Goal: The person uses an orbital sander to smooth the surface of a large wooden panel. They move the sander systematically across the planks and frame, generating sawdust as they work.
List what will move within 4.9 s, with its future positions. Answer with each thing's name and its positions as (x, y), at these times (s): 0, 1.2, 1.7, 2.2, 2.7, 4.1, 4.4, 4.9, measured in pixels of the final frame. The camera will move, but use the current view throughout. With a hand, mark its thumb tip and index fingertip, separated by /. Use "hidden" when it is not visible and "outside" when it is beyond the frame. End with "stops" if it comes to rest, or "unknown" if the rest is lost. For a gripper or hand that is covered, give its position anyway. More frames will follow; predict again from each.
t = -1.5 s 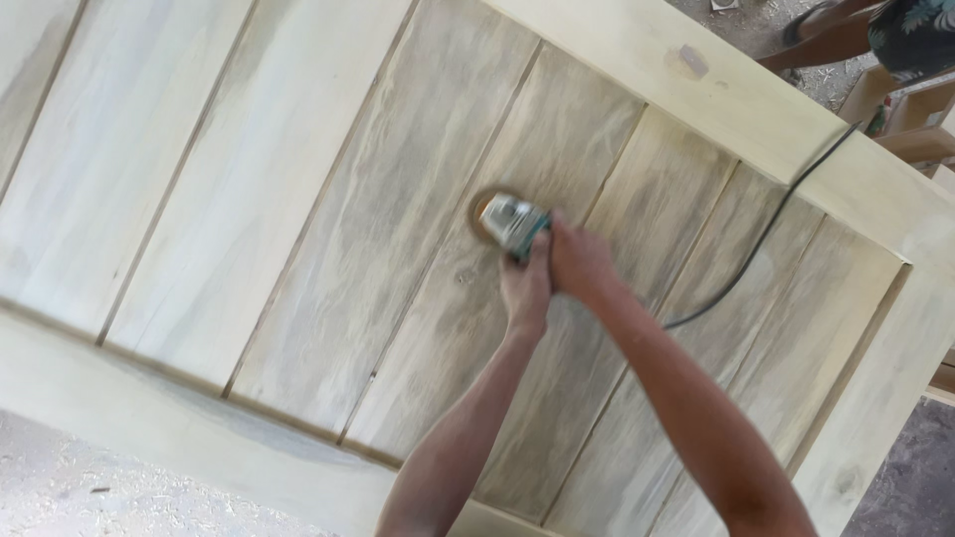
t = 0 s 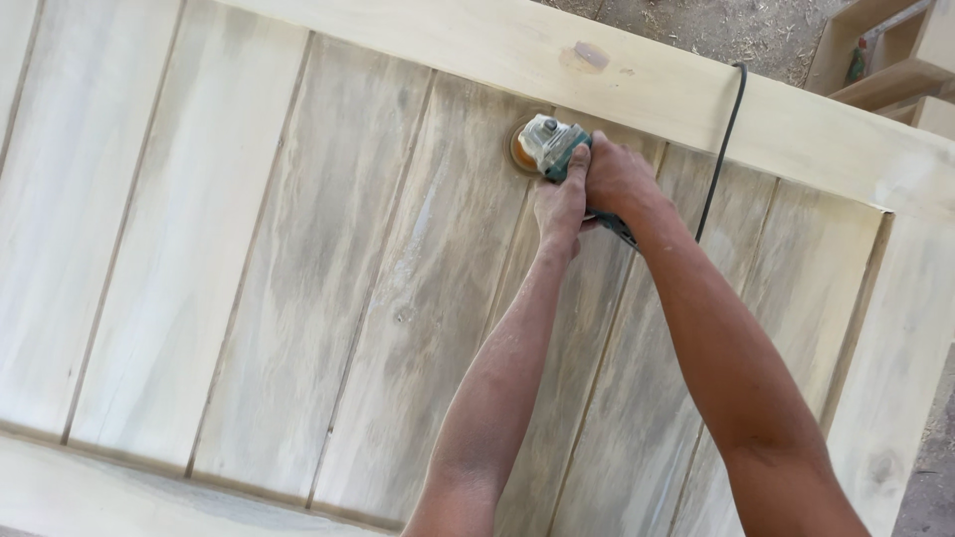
teal and silver corded sander: (555, 151) (544, 170) (528, 281) (574, 244) (585, 238) (602, 249) (666, 280) (547, 366)
left hand: (586, 147)/(583, 173) (574, 168)/(553, 186) (553, 291)/(544, 288) (599, 247)/(581, 253) (609, 239)/(590, 249) (626, 244)/(618, 262) (697, 277)/(661, 296) (558, 376)/(560, 373)
right hand: (568, 170)/(589, 161) (567, 184)/(580, 178) (549, 309)/(566, 289) (589, 263)/(607, 252) (596, 254)/(614, 245) (618, 259)/(631, 254) (679, 291)/(692, 280) (566, 380)/(578, 366)

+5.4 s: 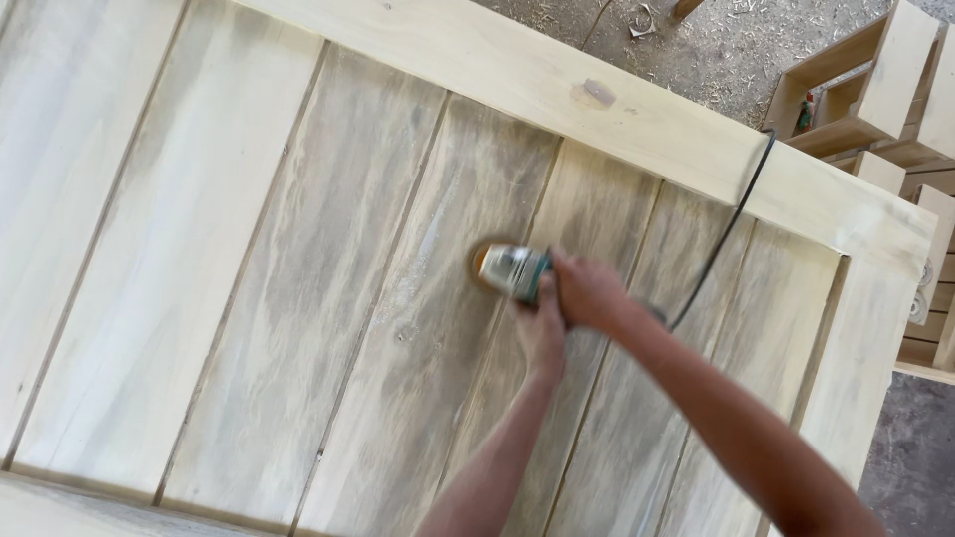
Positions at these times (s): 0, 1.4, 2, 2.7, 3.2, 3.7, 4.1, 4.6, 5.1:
teal and silver corded sander: (519, 274) (523, 390) (506, 371) (490, 426) (393, 507) (411, 502) (445, 510) (401, 459) (457, 266)
left hand: (545, 280)/(528, 274) (544, 416)/(532, 385) (527, 401)/(516, 380) (507, 458)/(509, 431) (408, 525)/(419, 493) (428, 520)/(436, 488) (467, 529)/(470, 497) (416, 463)/(425, 443) (468, 277)/(475, 280)
right hand: (549, 302)/(558, 263) (549, 403)/(558, 380) (530, 391)/(542, 347) (501, 463)/(523, 426) outside/(420, 499) outside/(434, 496) outside/(467, 507) (419, 467)/(422, 442) (471, 292)/(484, 264)

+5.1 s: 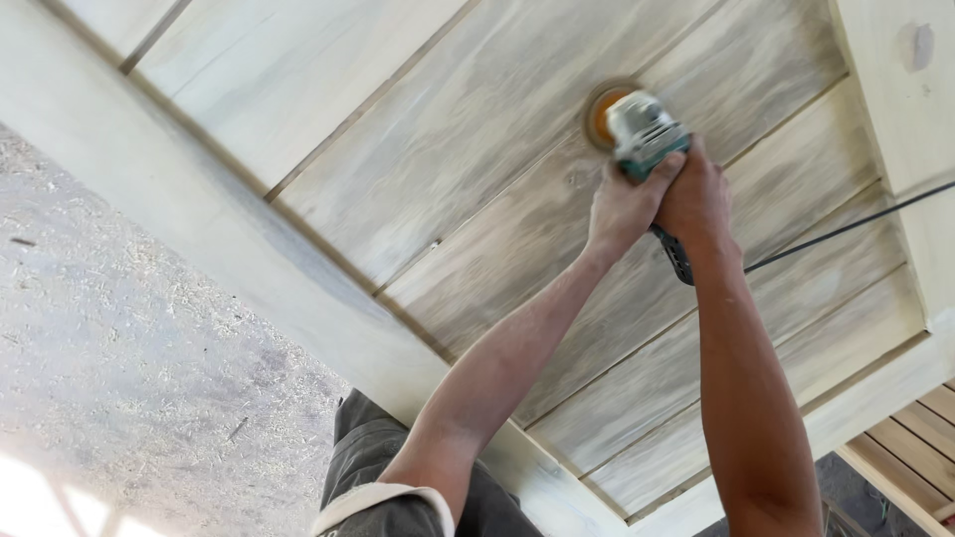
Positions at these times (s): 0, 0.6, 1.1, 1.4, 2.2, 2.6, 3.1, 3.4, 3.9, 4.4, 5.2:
teal and silver corded sander: (645, 136) (470, 297) (634, 200) (694, 127) (514, 278) (554, 290) (525, 263) (445, 328) (481, 284) (585, 228) (540, 301)
left hand: (676, 159)/(630, 163) (494, 310)/(496, 297) (680, 216)/(635, 200) (746, 138)/(683, 146) (539, 304)/(515, 282) (591, 315)/(566, 288) (552, 296)/(524, 276) (473, 344)/(464, 318) (508, 304)/(493, 284) (624, 249)/(587, 231) (570, 334)/(540, 305)
right hand: (641, 175)/(674, 154) (506, 307)/(520, 290) (656, 226)/(674, 206) (702, 163)/(731, 132) (527, 312)/(556, 283) (581, 315)/(606, 289) (541, 303)/(564, 259) (470, 349)/(492, 323) (490, 321)/(523, 291) (600, 258)/(632, 232) (545, 341)/(586, 306)

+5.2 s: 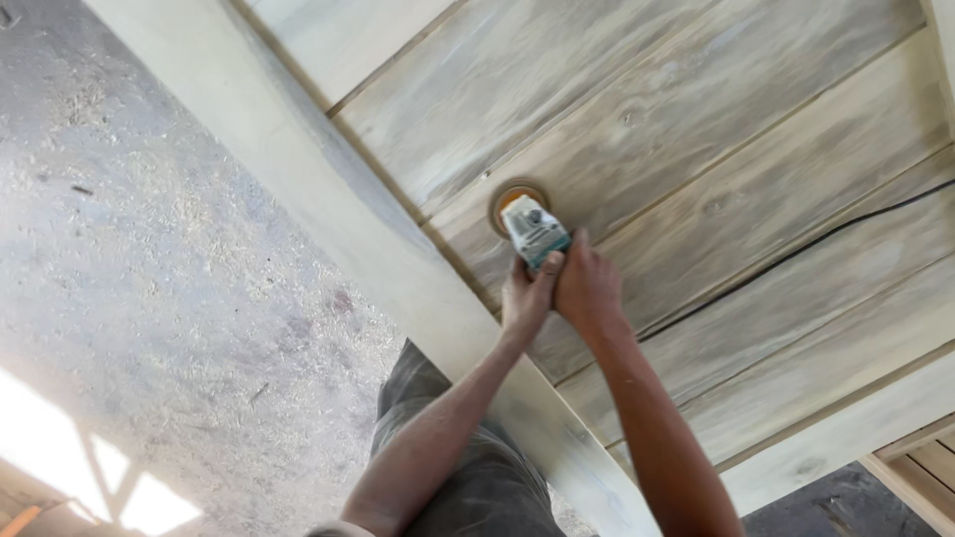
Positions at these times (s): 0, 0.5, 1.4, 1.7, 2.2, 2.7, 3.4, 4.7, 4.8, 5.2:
teal and silver corded sander: (536, 233) (525, 251) (600, 264) (674, 238) (610, 223) (552, 250) (668, 204) (570, 174) (620, 149) (747, 55)
left hand: (558, 256)/(537, 245) (548, 270)/(536, 254) (626, 288)/(608, 264) (710, 264)/(671, 244) (630, 254)/(620, 241) (572, 273)/(561, 261) (692, 237)/(661, 222) (597, 190)/(573, 192) (649, 161)/(614, 169) (791, 61)/(727, 84)
right hand: (536, 268)/(577, 241) (540, 279)/(564, 257) (620, 288)/(638, 273) (686, 266)/(708, 246) (624, 253)/(642, 245) (563, 281)/(592, 270) (664, 238)/(691, 220) (580, 218)/(604, 186) (619, 193)/(647, 165) (740, 89)/(761, 80)

